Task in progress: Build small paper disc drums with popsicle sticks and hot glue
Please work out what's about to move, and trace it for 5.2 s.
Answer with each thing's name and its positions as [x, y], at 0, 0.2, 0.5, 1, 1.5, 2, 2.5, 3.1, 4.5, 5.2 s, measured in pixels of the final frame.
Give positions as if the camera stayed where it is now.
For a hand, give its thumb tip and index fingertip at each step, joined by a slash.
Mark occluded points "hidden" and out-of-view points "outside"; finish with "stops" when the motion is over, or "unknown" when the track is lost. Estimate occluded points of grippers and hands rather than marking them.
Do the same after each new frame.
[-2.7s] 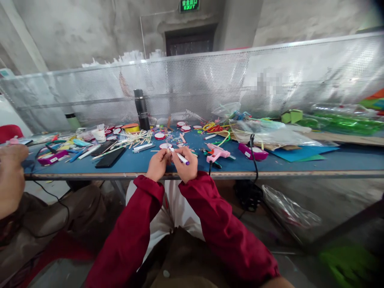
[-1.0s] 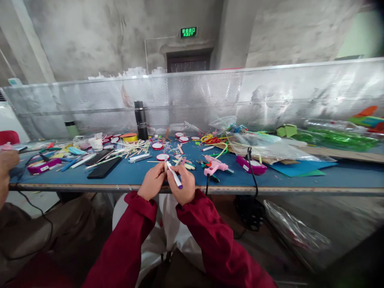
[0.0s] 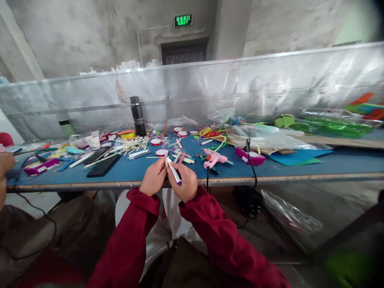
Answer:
white marker with purple end: [174, 172] [174, 172] [175, 172] [181, 169] [174, 169] [174, 171] [183, 168] [180, 172] stops
left hand: [165, 169]/[169, 169] [165, 169]/[168, 169] [166, 166]/[167, 170] [168, 165]/[171, 168] stops
right hand: [169, 171]/[169, 166] [170, 171]/[169, 166] [170, 171]/[169, 166] [175, 165]/[172, 161] [170, 169]/[167, 163] [168, 172]/[166, 166] [178, 166]/[177, 157] [175, 167]/[175, 169] stops

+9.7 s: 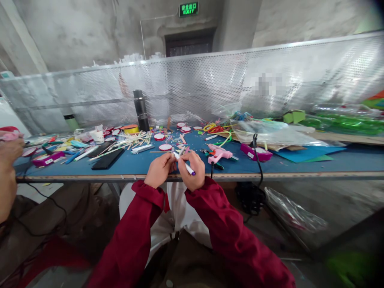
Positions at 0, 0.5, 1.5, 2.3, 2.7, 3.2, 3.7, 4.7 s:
white marker with purple end: [186, 166] [186, 166] [186, 166] [186, 166] [186, 165] [183, 167] [181, 167] [185, 158]

